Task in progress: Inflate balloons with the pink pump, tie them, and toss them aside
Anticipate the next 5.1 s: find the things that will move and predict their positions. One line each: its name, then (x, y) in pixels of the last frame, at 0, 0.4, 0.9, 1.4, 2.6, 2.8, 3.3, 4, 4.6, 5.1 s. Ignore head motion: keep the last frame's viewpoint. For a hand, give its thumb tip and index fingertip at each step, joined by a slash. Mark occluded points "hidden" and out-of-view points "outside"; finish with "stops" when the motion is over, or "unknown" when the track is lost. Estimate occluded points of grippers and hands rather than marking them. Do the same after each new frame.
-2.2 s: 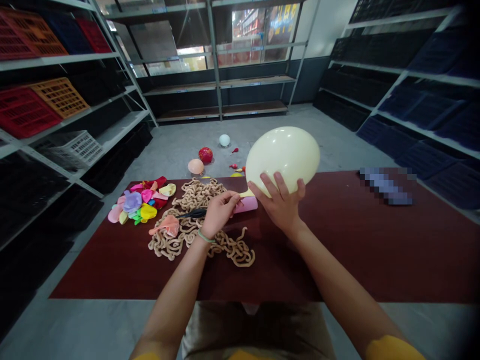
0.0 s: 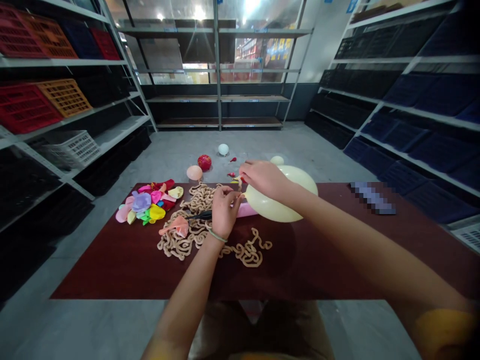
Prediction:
pale yellow balloon: (283, 194) (278, 182) (254, 168) (243, 163) (262, 172) (268, 167) (275, 159) (322, 236) (319, 257) (308, 254)
short beige cord: (240, 188) (241, 191) (243, 198) (239, 197) (249, 197) (257, 195) (271, 198) (281, 212) (278, 214) (272, 215)
left hand: (242, 196)/(242, 197) (241, 195)/(243, 199) (235, 189)/(235, 196) (236, 190)/(235, 196) (241, 190)/(240, 197) (245, 188)/(243, 192) (253, 199)/(257, 192) (281, 217)/(277, 214) (278, 215)/(271, 222) (273, 218)/(271, 222)
right hand: (242, 175)/(246, 180) (250, 183)/(248, 187) (255, 196)/(248, 200) (240, 210)/(240, 196) (264, 209)/(269, 214) (274, 208)/(278, 215) (297, 196)/(302, 208) (307, 192)/(305, 204) (284, 202)/(277, 207) (269, 195)/(270, 203)

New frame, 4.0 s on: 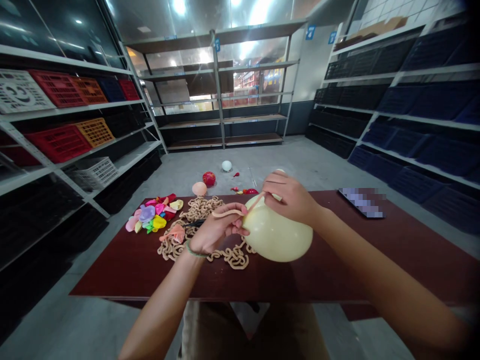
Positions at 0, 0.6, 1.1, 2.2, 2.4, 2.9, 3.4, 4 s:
pale yellow balloon: (278, 229) (277, 246) (273, 247) (276, 247) (275, 245) (276, 241) (264, 223) (261, 222)
short beige cord: (246, 211) (245, 213) (244, 216) (248, 214) (247, 213) (248, 215) (249, 215) (246, 221)
left hand: (246, 214)/(245, 213) (249, 215)/(245, 221) (248, 218)/(246, 222) (249, 217)/(251, 226) (250, 210)/(251, 228) (247, 211)/(247, 229) (250, 214)/(251, 224) (244, 220)/(241, 222)
right hand: (267, 195)/(267, 204) (247, 202)/(243, 207) (241, 199)/(244, 206) (243, 202)/(244, 206) (241, 205)/(241, 207) (248, 217)/(247, 216) (262, 207)/(261, 213) (257, 220)/(256, 225)

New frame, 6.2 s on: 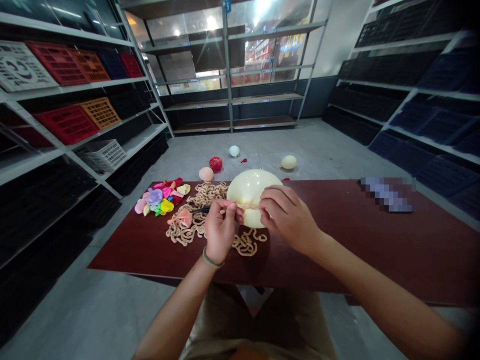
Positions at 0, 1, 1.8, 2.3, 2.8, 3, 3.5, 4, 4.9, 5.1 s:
pale yellow balloon: (253, 195) (251, 164) (215, 171) stops
pink hand pump: (205, 210) (205, 210) (205, 210) (216, 203) (209, 209) (216, 203) (252, 184) (239, 193) (234, 193) (231, 193)
peach balloon: (183, 217) (183, 217) (183, 217) (183, 217) (182, 218) (187, 215) (225, 189) (205, 186) stops
short beige cord: (246, 206) (258, 184) hidden hidden hidden hidden hidden hidden hidden hidden
left hand: (234, 203)/(232, 206) (253, 185)/(251, 181) (212, 193)/(215, 191) (165, 215)/(168, 212) (176, 218)/(180, 218) (186, 207)/(187, 214) (223, 180)/(226, 189) (209, 184)/(211, 180) (216, 183)/(215, 180) (215, 183)/(216, 181)
right hand: (264, 208)/(259, 208) (269, 183)/(269, 166) (248, 201)/(242, 191) (246, 211)/(239, 200) (243, 213)/(235, 202) (245, 209)/(239, 196) (267, 201)/(267, 185) (262, 214)/(253, 200) (259, 215)/(250, 200) (256, 217)/(248, 199)

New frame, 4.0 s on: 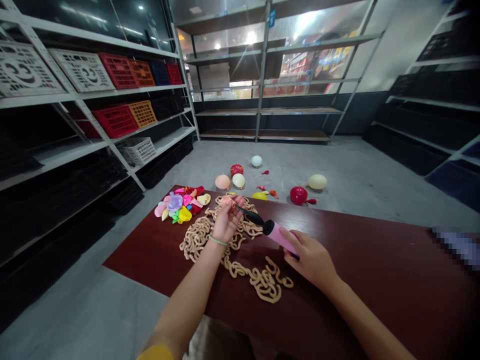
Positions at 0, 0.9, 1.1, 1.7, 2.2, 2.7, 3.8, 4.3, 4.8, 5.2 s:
pink hand pump: (278, 234) (273, 233) (269, 233) (257, 236) (277, 240) (296, 249) (282, 256) (281, 256) (276, 251) (292, 249)
peach balloon: (228, 203) (232, 204) (232, 205) (212, 207) (221, 185) (202, 181) (211, 196) (204, 195) (215, 190) (223, 186)
left hand: (232, 201)/(235, 196) (241, 202)/(239, 197) (240, 202)/(240, 199) (220, 199)/(224, 206) (242, 197)/(244, 206) (230, 188)/(232, 197) (231, 204)/(236, 214) (225, 205)/(231, 214) unknown
right hand: (289, 248)/(281, 229) (286, 249)/(277, 229) (282, 250)/(275, 228) (272, 252)/(270, 229) (278, 251)/(277, 229) (284, 252)/(283, 230) (276, 257)/(280, 238) (274, 257)/(279, 240) (273, 256)/(276, 238) (277, 253)/(281, 236)

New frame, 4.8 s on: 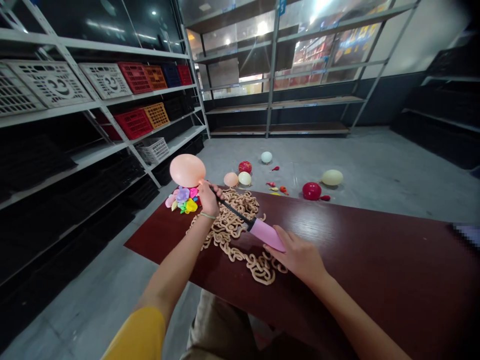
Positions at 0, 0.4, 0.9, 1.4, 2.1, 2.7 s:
pink hand pump: (261, 231) (270, 230) (276, 226) (272, 234) (268, 238) (267, 239)
peach balloon: (216, 181) (223, 178) (201, 175) (209, 187) (215, 186) (223, 183)
right hand: (271, 244)/(275, 227) (275, 242)/(280, 226) (282, 238)/(287, 222) (281, 250)/(279, 225) (277, 257)/(268, 232) (273, 259)/(264, 233)

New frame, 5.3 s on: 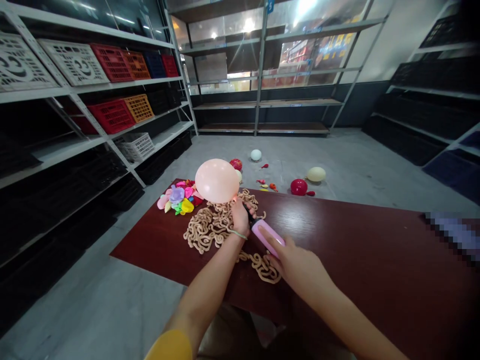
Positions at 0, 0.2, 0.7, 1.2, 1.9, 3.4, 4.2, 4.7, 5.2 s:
pink hand pump: (265, 235) (284, 252) (263, 236) (264, 234) (260, 232) (259, 232) (261, 234) (261, 229) (282, 239)
peach balloon: hidden (218, 177) (216, 177) (214, 178) (211, 179) (211, 175) (209, 175) (207, 177) (205, 178)
right hand: (275, 254)/(265, 230) (298, 277)/(281, 247) (274, 256)/(264, 233) (271, 257)/(260, 230) (269, 253)/(261, 228) (267, 254)/(260, 228) (269, 256)/(261, 228) (270, 249)/(261, 222) (295, 258)/(290, 227)

